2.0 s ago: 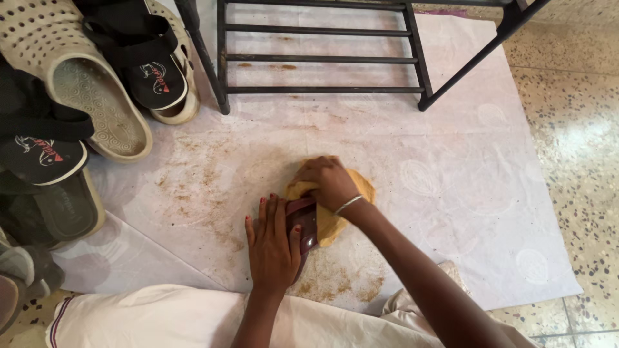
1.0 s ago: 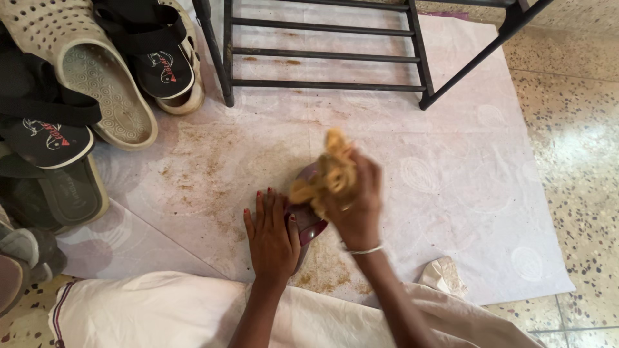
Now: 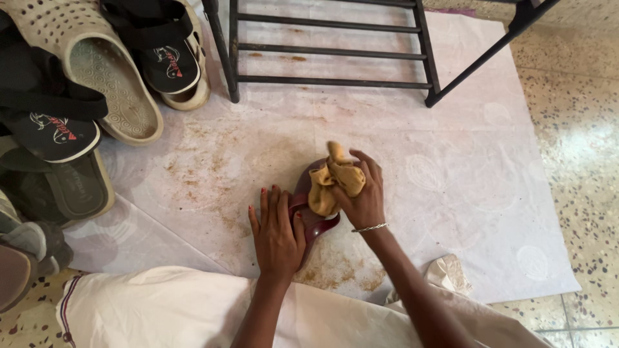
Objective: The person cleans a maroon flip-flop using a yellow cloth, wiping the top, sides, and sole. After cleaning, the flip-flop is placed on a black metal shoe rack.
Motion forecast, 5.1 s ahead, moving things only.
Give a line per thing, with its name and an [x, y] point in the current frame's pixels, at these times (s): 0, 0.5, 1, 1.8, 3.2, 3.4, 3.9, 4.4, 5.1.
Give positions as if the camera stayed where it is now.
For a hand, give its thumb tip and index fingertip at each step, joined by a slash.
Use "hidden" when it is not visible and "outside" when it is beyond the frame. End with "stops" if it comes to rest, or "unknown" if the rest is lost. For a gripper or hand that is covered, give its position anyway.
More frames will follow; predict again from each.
maroon flip-flop: [309, 211] [309, 212] [309, 211] [309, 200] [307, 201] [312, 204] [315, 198] [307, 200] [315, 209]
yellow cloth: [335, 180] [320, 205] [331, 199] [352, 174] [357, 201] [333, 205] [316, 228] [301, 195] [323, 241]
left hand: [296, 214]/[283, 192] [297, 213]/[284, 191] [302, 214]/[284, 191] [315, 219]/[293, 185] [326, 221]/[288, 192] [326, 229]/[289, 203] [308, 231]/[290, 194] [305, 226]/[285, 200] [308, 225]/[307, 192]
right hand: [336, 190]/[340, 165] [328, 219]/[312, 193] [325, 204]/[327, 185] [348, 186]/[350, 165] [358, 208]/[356, 186] [327, 212]/[333, 184] [318, 240]/[316, 207] [303, 206]/[313, 179] [327, 251]/[314, 227]

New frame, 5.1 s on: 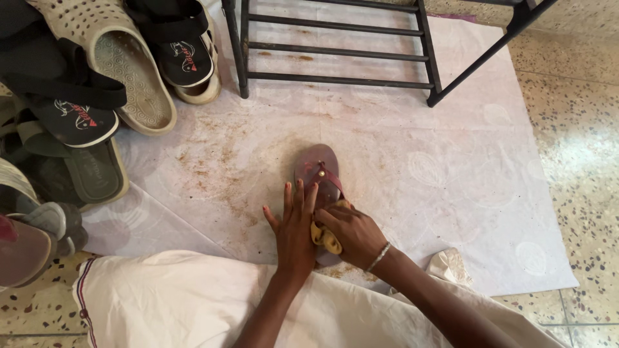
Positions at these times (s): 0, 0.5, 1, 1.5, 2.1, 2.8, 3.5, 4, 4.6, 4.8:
maroon flip-flop: [321, 200] [306, 176] [306, 176] [306, 173] [308, 186] [306, 187] [308, 182] [311, 185] [305, 186] [305, 189]
yellow cloth: [328, 230] [314, 217] [315, 196] [322, 199] [349, 198] [301, 175] [312, 135] [331, 131] [288, 210] [290, 235]
left hand: [313, 216]/[314, 183] [290, 202]/[298, 167] [291, 201]/[298, 167] [297, 202]/[298, 165] [307, 188]/[298, 162] [324, 203]/[321, 185] [324, 204]/[311, 175] [321, 200]/[296, 170] [244, 193]/[221, 175] [240, 201]/[229, 178]
right hand: [331, 241]/[319, 217] [320, 227]/[313, 202] [322, 208]/[317, 186] [331, 205]/[325, 185] [337, 210]/[345, 186] [311, 172]/[298, 164] [313, 147]/[315, 123] [335, 138]/[335, 120] [287, 217]/[280, 200] [293, 241]/[282, 226]

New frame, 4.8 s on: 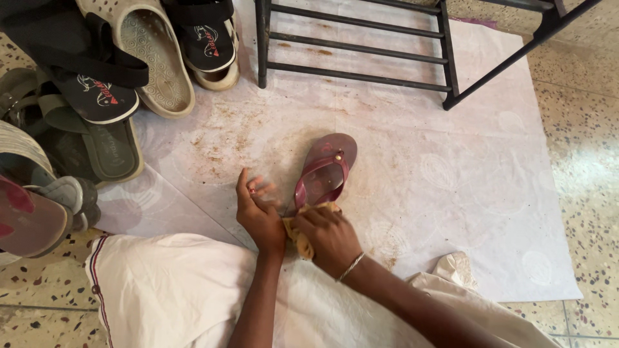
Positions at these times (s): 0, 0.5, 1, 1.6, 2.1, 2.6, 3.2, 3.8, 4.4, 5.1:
maroon flip-flop: [320, 186] [324, 183] [323, 178] [317, 171] [316, 178] [312, 176] [315, 175] [320, 174] [324, 172] [325, 171]
yellow cloth: [304, 230] [320, 232] [379, 190] [345, 151] [321, 125] [318, 171] [323, 174] [318, 161] [332, 194] [330, 225]
left hand: [256, 194]/[246, 170] [290, 186]/[292, 187] [336, 201]/[329, 178] [317, 178]/[317, 169] [317, 176]/[318, 180] [305, 179]/[315, 170] [309, 180]/[321, 172] [314, 179]/[324, 175] [319, 183]/[324, 171] [320, 177]/[324, 176]
right hand: [306, 237]/[296, 220] [333, 235]/[323, 217] [367, 198]/[381, 183] [330, 155]/[342, 135] [317, 131]/[322, 116] [314, 175]/[319, 162] [317, 179]/[320, 165] [318, 156]/[316, 145] [331, 197]/[329, 186] [329, 225]/[326, 211]

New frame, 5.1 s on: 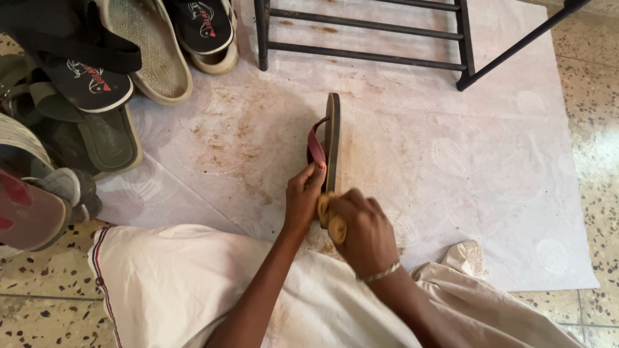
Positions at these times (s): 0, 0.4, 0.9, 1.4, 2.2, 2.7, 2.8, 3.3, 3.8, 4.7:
maroon flip-flop: [327, 160] [325, 164] [322, 161] [316, 161] [320, 163] [327, 164] [327, 164] [347, 172] [353, 174] [346, 172]
yellow cloth: [331, 217] [324, 262] [318, 229] [331, 231] [346, 225] [311, 234] [313, 232] [362, 204] [353, 207] [394, 157]
left hand: [321, 167]/[325, 166] [315, 166]/[323, 171] [322, 175]/[324, 178] [318, 177]/[320, 179] [312, 177]/[311, 183] [302, 171]/[323, 178] [305, 169]/[324, 177] [325, 177]/[338, 183] [330, 214]/[305, 174] [328, 216]/[311, 178]
right hand: [330, 218]/[327, 203] [329, 262]/[319, 244] [313, 232]/[313, 211] [334, 246]/[325, 229] [346, 231]/[340, 209] [312, 246]/[305, 230] [305, 245]/[300, 230] [359, 206]/[366, 179] [351, 212]/[358, 186] [387, 164]/[392, 148]

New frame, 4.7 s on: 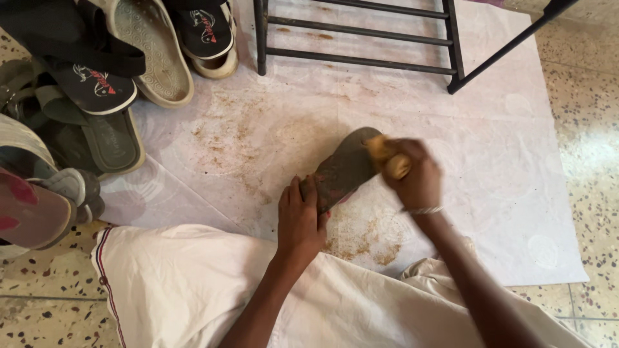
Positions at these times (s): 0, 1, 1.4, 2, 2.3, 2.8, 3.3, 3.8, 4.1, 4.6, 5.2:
maroon flip-flop: [340, 171] [312, 160] [319, 152] [317, 157] [320, 149] [325, 137] [365, 115] [354, 118] [354, 115] stops
yellow cloth: [387, 157] [315, 137] [295, 191] [322, 129] [306, 189] [337, 160] [418, 154] [380, 146] [366, 138] [365, 131] [356, 133]
left hand: [324, 215]/[307, 177] [303, 187]/[297, 170] [310, 206]/[308, 194] [310, 204]/[293, 176] [310, 202]/[306, 195] [315, 178]/[301, 154] [352, 157]/[339, 134] [347, 151]/[336, 131] [344, 158]/[335, 130] [343, 159]/[337, 134] [344, 161]/[338, 137]
right hand: [380, 163]/[385, 147] [314, 137]/[312, 122] [297, 187]/[290, 180] [319, 122]/[321, 112] [315, 198]/[304, 178] [351, 167]/[333, 148] [430, 162]/[410, 144] [389, 150]/[380, 133] [366, 144]/[368, 124] [362, 141]/[363, 119] [356, 142]/[355, 121]

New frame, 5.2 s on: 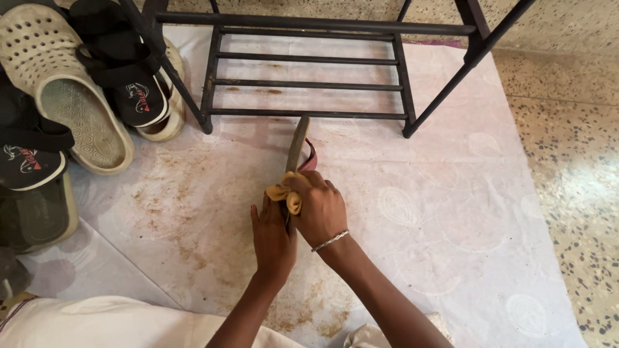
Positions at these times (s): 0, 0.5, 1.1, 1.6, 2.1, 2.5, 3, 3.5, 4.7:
maroon flip-flop: [295, 166] [295, 167] [288, 165] [286, 170] [289, 166] [285, 171] [282, 180] [278, 191] [255, 188]
yellow cloth: [288, 191] [285, 181] [277, 205] [289, 174] [280, 201] [275, 227] [270, 207] [252, 217] [285, 197]
left hand: [290, 216]/[282, 192] [292, 213]/[275, 190] [290, 215]/[274, 193] [282, 210]/[268, 191] [285, 216]/[269, 189] [283, 217]/[270, 190] [276, 230]/[260, 203] [270, 246]/[254, 223] [258, 214]/[223, 193]
right hand: [290, 200]/[285, 180] [289, 179]/[278, 165] [290, 216]/[272, 200] [295, 189]/[280, 167] [287, 197]/[272, 182] [277, 230]/[263, 214] [277, 204]/[267, 191] [256, 217]/[245, 212] [281, 206]/[281, 185]

